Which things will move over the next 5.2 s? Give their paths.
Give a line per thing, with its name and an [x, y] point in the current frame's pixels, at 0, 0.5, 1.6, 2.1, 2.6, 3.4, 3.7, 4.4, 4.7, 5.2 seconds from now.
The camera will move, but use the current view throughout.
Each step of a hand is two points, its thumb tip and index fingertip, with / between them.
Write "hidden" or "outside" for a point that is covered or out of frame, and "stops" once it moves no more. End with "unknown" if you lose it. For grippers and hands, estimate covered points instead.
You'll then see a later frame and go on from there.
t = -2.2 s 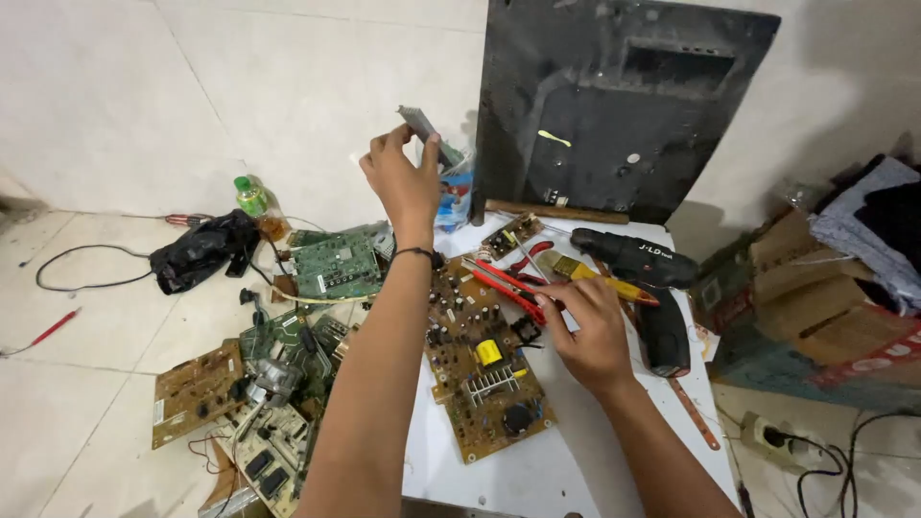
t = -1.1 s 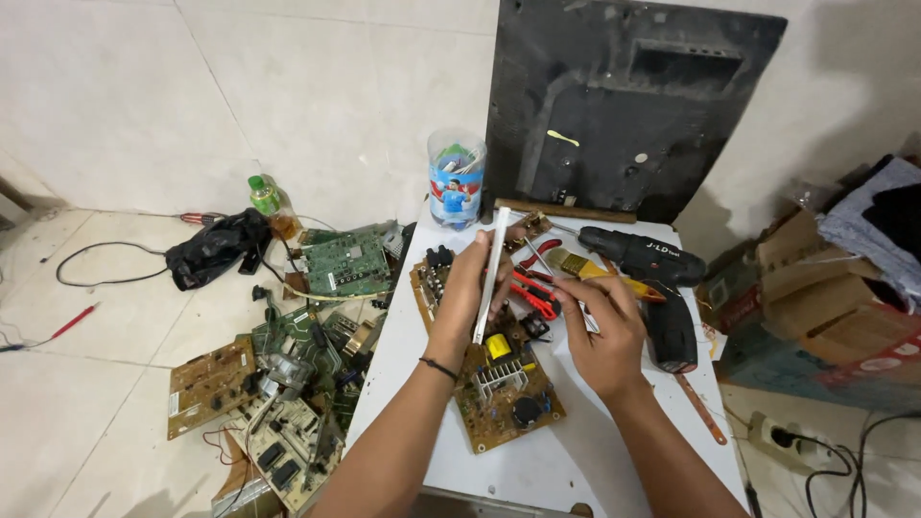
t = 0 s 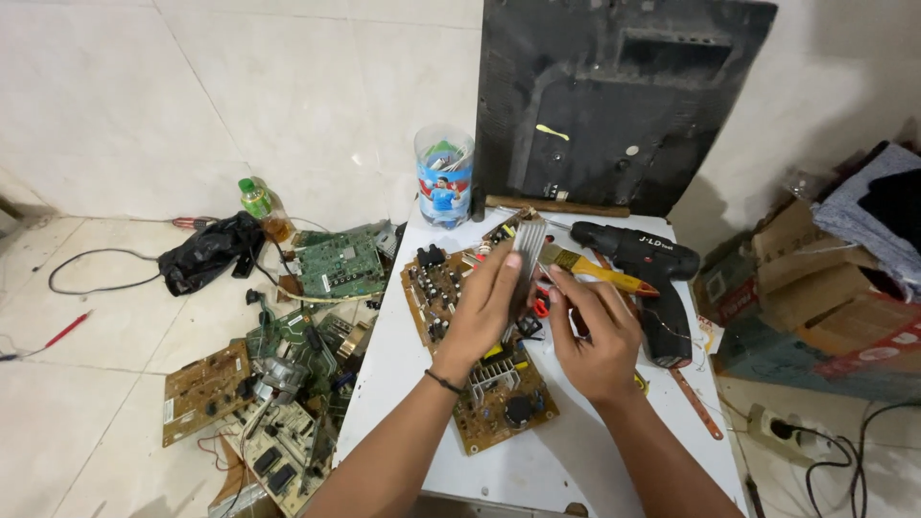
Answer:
long finned aluminium heatsink: [524, 262] [547, 270] [521, 279] [508, 271] [483, 259] [452, 255] [440, 259] [423, 257] [387, 254] [381, 252]
left hand: [512, 258]/[540, 247] [533, 274]/[560, 250] [506, 262]/[519, 227] [490, 247]/[493, 222] [462, 235]/[459, 210] [424, 227]/[445, 219] [399, 226]/[396, 204] [377, 228]/[377, 214] [339, 238]/[342, 220] [332, 248]/[334, 220]
right hand: [555, 287]/[547, 266] [561, 289]/[550, 270] [529, 307]/[522, 277] [510, 316]/[497, 297] [503, 315]/[490, 290] [496, 325]/[480, 301] [489, 339]/[478, 314] [489, 329]/[480, 323] [517, 317]/[505, 314] [528, 320]/[537, 339]

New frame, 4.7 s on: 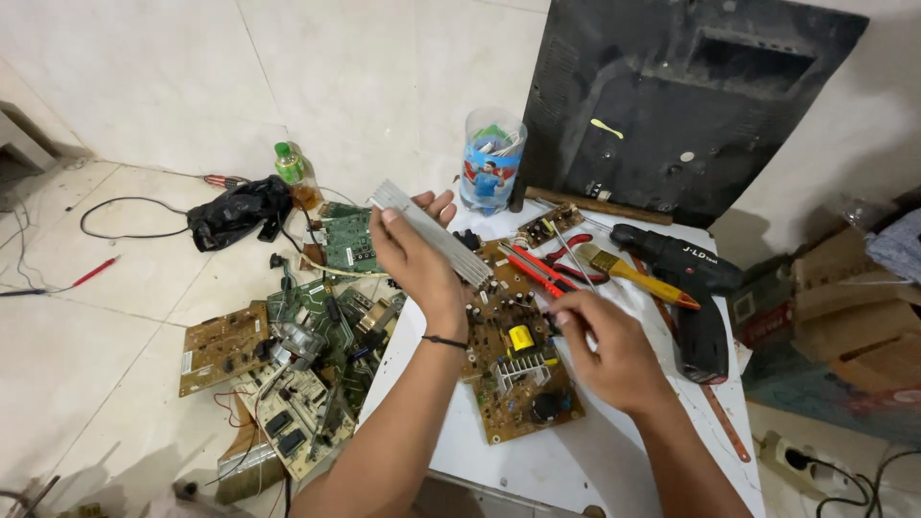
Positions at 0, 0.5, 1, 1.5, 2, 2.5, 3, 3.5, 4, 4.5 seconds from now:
right hand: [559, 316]/[547, 310] [572, 319]/[579, 340] [568, 330]/[585, 362] [566, 333]/[586, 367] [562, 339]/[579, 371] [563, 336]/[580, 367] [563, 334]/[581, 363] [565, 331]/[581, 362] [570, 319]/[582, 348] [564, 324]/[582, 356]

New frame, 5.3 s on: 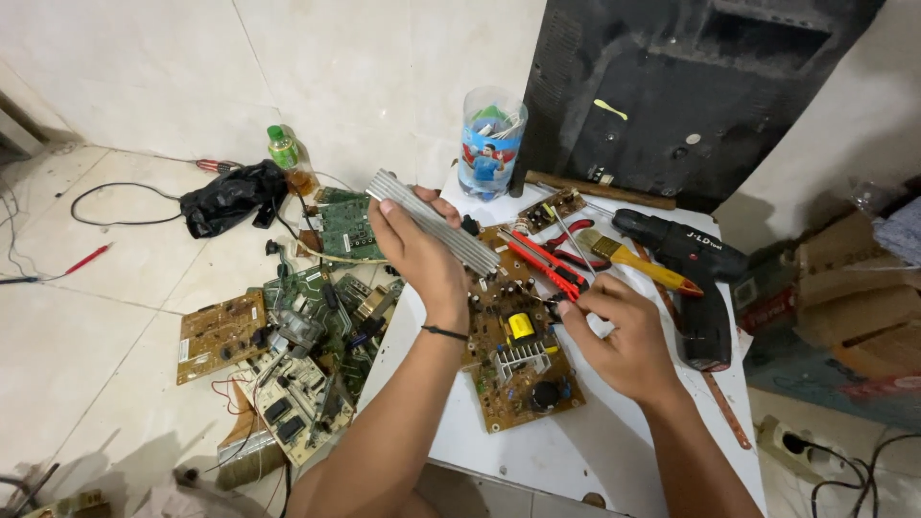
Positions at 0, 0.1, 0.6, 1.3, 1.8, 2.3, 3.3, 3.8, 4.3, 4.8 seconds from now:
long finned aluminium heatsink: [433, 223] [431, 224] [489, 239] [493, 252] [479, 250] [498, 229] [490, 231] [494, 231] [484, 230] [479, 229]
left hand: [387, 206]/[395, 183] [382, 205]/[395, 183] [465, 189]/[493, 174] [474, 200]/[517, 193] [433, 203]/[473, 189] [486, 212]/[524, 217] [490, 211]/[509, 224] [497, 212]/[514, 221] [481, 208]/[500, 217] [479, 207]/[501, 218]
right hand: [565, 299]/[576, 329] [566, 299]/[579, 326] [581, 281]/[588, 296] [572, 296]/[570, 279] [528, 315]/[530, 286] [557, 290]/[556, 286] [558, 289]/[562, 266] [560, 292]/[564, 252] [546, 299]/[541, 267] [546, 303]/[534, 294]

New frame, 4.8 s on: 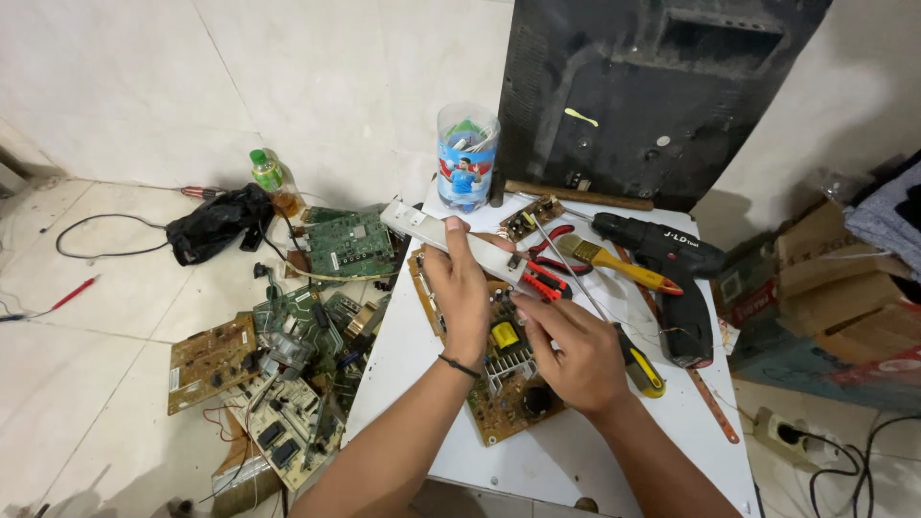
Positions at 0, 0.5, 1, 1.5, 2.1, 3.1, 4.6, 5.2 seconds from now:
long finned aluminium heatsink: [453, 242] [444, 238] [454, 241] [452, 233] [467, 229] [506, 248] [469, 244] [476, 249]
left hand: [452, 221]/[474, 230] [443, 219]/[466, 228] [452, 218]/[475, 226] [453, 219]/[477, 225] [468, 219]/[489, 234] [528, 230]/[531, 251] [452, 225]/[481, 236] [466, 227]/[493, 246]
right hand: [524, 311]/[511, 303] [532, 303]/[521, 294] [530, 301]/[525, 294] [546, 294]/[539, 289] [553, 299]/[541, 287] [579, 289]/[569, 281] [540, 312]/[540, 328] [537, 317]/[536, 326]

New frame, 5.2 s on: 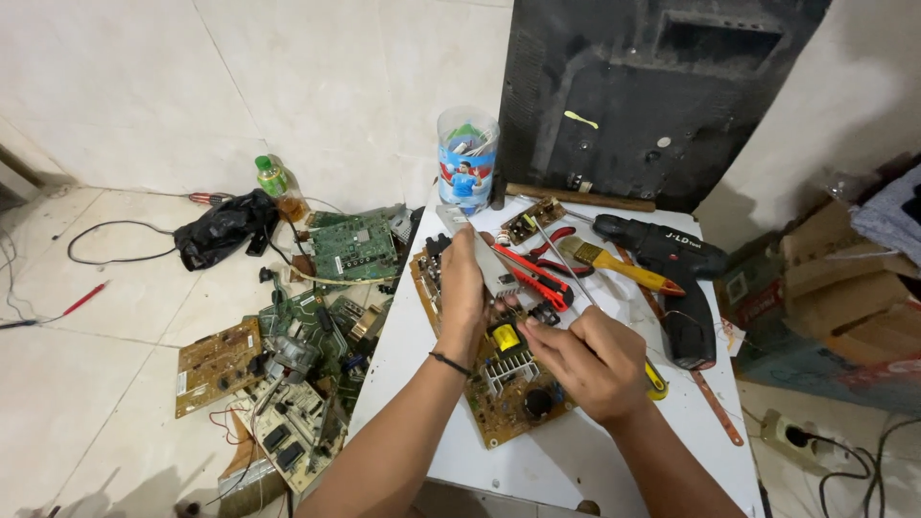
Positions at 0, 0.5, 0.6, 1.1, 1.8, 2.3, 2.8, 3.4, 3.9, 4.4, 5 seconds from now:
long finned aluminium heatsink: [478, 252] [480, 252] [484, 254] [492, 252] [499, 244] [493, 244] [493, 241] [493, 242] [492, 240] stops
left hand: [467, 230]/[495, 249] [466, 232]/[494, 248] [472, 232]/[498, 248] [495, 230]/[515, 247] [540, 245]/[526, 242] [533, 253]/[509, 239] [540, 265]/[518, 243] [530, 252]/[515, 240] [530, 252]/[517, 243] [529, 254]/[517, 244] [520, 259]/[518, 240]
right hand: [538, 319]/[536, 328] [537, 319]/[537, 326] [538, 319]/[538, 328] [547, 318]/[548, 334] [556, 301]/[557, 324] [543, 294]/[551, 300] [540, 300]/[550, 275] [550, 296]/[553, 279] [567, 302]/[549, 295] [577, 305]/[552, 298] [558, 310]/[541, 302]

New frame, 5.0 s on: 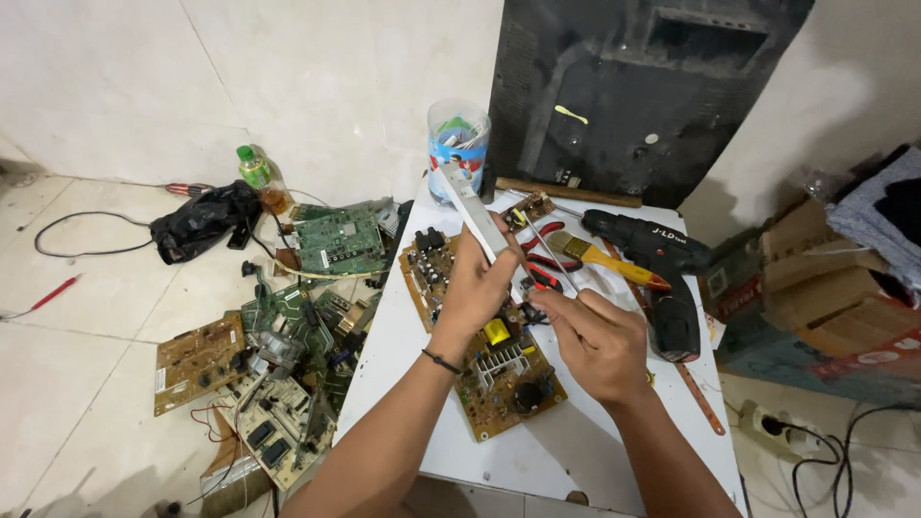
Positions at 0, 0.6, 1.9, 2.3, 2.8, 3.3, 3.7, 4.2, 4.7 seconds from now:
long finned aluminium heatsink: [482, 227] [480, 230] [481, 227] [496, 229] [507, 238] [526, 246] [531, 247] [484, 223] [469, 216]
left hand: [510, 251]/[508, 232] [503, 249]/[503, 230] [504, 259]/[510, 229] [512, 261]/[523, 232] [520, 272]/[534, 235] [512, 239]/[527, 247] [517, 241]/[528, 243] [474, 225]/[484, 222] [461, 222]/[471, 224]
right hand: [548, 302]/[532, 295] [539, 304]/[526, 297] [547, 305]/[527, 295] [539, 297]/[524, 292] [548, 293]/[538, 292] [553, 286]/[550, 283] [554, 286]/[545, 286] [538, 292]/[528, 287] [557, 285]/[557, 281]

